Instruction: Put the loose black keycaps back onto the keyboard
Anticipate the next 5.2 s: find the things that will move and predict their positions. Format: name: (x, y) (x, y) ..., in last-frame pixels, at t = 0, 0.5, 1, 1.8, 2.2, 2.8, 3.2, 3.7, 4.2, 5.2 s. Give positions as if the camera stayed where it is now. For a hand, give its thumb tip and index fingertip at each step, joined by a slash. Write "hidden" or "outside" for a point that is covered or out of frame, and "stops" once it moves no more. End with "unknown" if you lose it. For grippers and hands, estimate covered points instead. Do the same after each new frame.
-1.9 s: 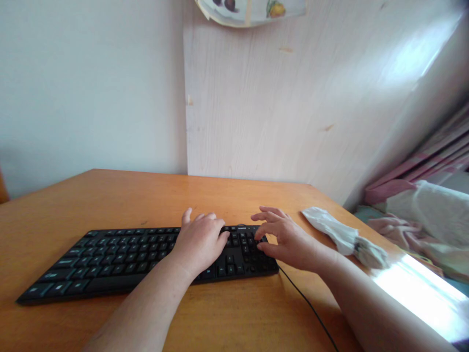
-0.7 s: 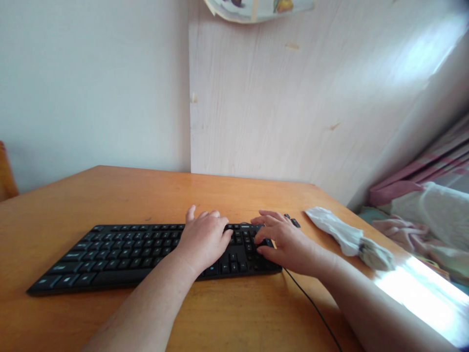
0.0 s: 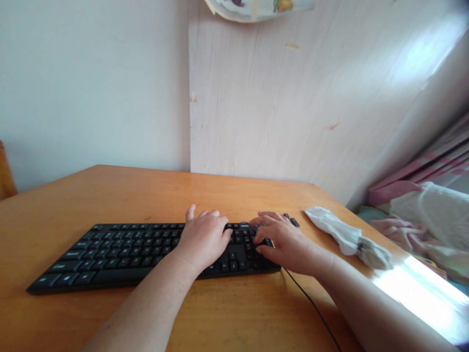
small black keycap: hidden hidden hidden hidden hidden hidden hidden (264, 216) (252, 226) (251, 232)
left hand: (230, 230)/(226, 231) (231, 230)/(227, 231) (231, 230)/(227, 230) (231, 230)/(226, 231) (230, 230)/(228, 230) (230, 229)/(228, 230) (229, 229)/(227, 230) (241, 221)/(243, 217) (254, 228)/(258, 227) (250, 234)/(249, 220)
right hand: (262, 248)/(259, 250) (261, 249)/(259, 250) (268, 243)/(261, 247) (270, 243)/(262, 247) (295, 206)/(289, 205) (287, 212)/(291, 216) (287, 213)/(289, 217) (265, 215)/(266, 217) (255, 226)/(257, 229) (259, 237)/(250, 233)

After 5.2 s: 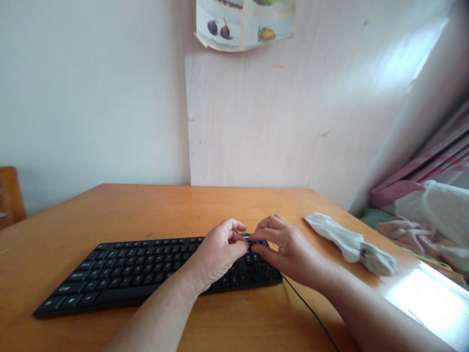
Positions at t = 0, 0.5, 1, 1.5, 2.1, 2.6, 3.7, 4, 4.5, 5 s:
small black keycap: (250, 243) (253, 247) (265, 255) (264, 257) (263, 258) hidden hidden hidden hidden hidden
left hand: (248, 246)/(248, 231) (251, 243)/(248, 230) (240, 228)/(238, 226) stops
right hand: (258, 248)/(249, 245) (260, 251)/(254, 247) (268, 259)/(265, 258) (267, 259)/(265, 258) (266, 259)/(272, 264) (267, 258)/(271, 268) (273, 245)/(270, 251) (291, 217)/(284, 215) (286, 230)/(279, 231) (280, 226)/(275, 224)

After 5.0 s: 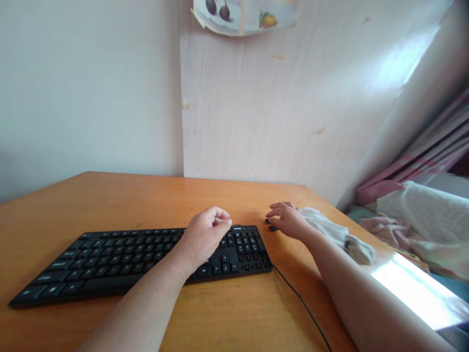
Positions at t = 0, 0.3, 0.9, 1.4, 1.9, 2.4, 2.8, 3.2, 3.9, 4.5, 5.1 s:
small black keycap: (267, 221) (266, 221) (263, 218) (242, 254) (243, 255) (243, 255) (243, 255) (241, 256) (242, 257) (243, 257) hidden
left hand: (233, 223)/(229, 221) (232, 223)/(230, 221) (232, 222)/(230, 221) (231, 221)/(229, 220) (231, 222)/(230, 221) (231, 222)/(230, 222) (232, 224)/(231, 223) (232, 239)/(233, 229) (234, 246)/(235, 231) (232, 242)/(233, 231) (230, 244)/(232, 233)
right hand: (272, 220)/(267, 218) (269, 220)/(267, 220) (267, 219)/(265, 219) (249, 256)/(246, 258) (249, 258)/(245, 259) (248, 257)/(246, 258) (247, 259)/(245, 260) (246, 261)/(247, 263) (245, 259)/(247, 264) (258, 254)/(252, 259) (263, 274)/(253, 276)

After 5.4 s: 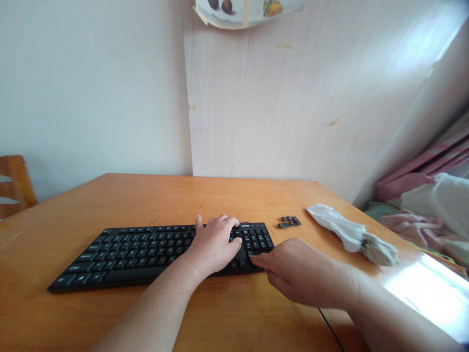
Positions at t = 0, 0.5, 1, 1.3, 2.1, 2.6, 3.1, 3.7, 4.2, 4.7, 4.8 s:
left hand: (238, 239)/(240, 230) (237, 237)/(240, 228) (229, 225)/(230, 220) (228, 225)/(231, 222) (229, 227)/(231, 223) (229, 228)/(231, 223) (230, 228)/(231, 223) (230, 230)/(231, 224) (230, 230)/(231, 223) (240, 240)/(233, 225) (239, 238)/(233, 225)
right hand: (272, 271)/(262, 274) (271, 247)/(258, 249) (273, 222)/(257, 209) (271, 224)/(258, 214) (266, 229)/(251, 211) (271, 220)/(260, 206) (273, 222)/(261, 208) (275, 227)/(260, 217) (276, 236)/(260, 232) (275, 224)/(262, 216) (276, 222)/(264, 213)

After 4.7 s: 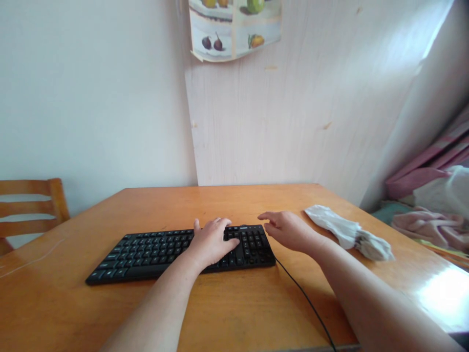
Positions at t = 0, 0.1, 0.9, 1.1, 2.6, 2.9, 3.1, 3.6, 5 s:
left hand: (239, 241)/(233, 228) (238, 239)/(233, 228) (238, 238)/(232, 229) (237, 232)/(230, 226) (165, 264)/(157, 244) (166, 262)/(147, 243) (159, 263)/(142, 244) (163, 263)/(137, 246) (118, 286)/(115, 256)

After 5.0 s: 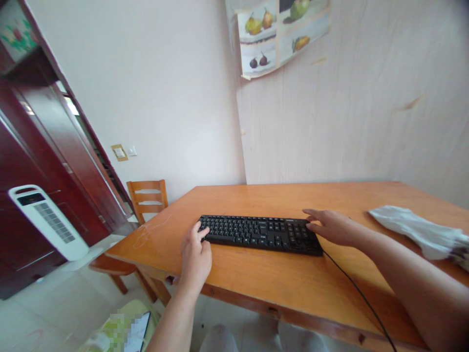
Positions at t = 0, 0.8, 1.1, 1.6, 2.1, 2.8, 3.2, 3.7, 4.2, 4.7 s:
left hand: (204, 241)/(201, 223) (221, 249)/(227, 228) (210, 246)/(212, 232) (214, 247)/(217, 232) (231, 253)/(241, 231) (236, 252)/(241, 230) (236, 253)/(241, 231) (236, 254)/(241, 231) (239, 256)/(246, 229) (246, 258)/(252, 234)

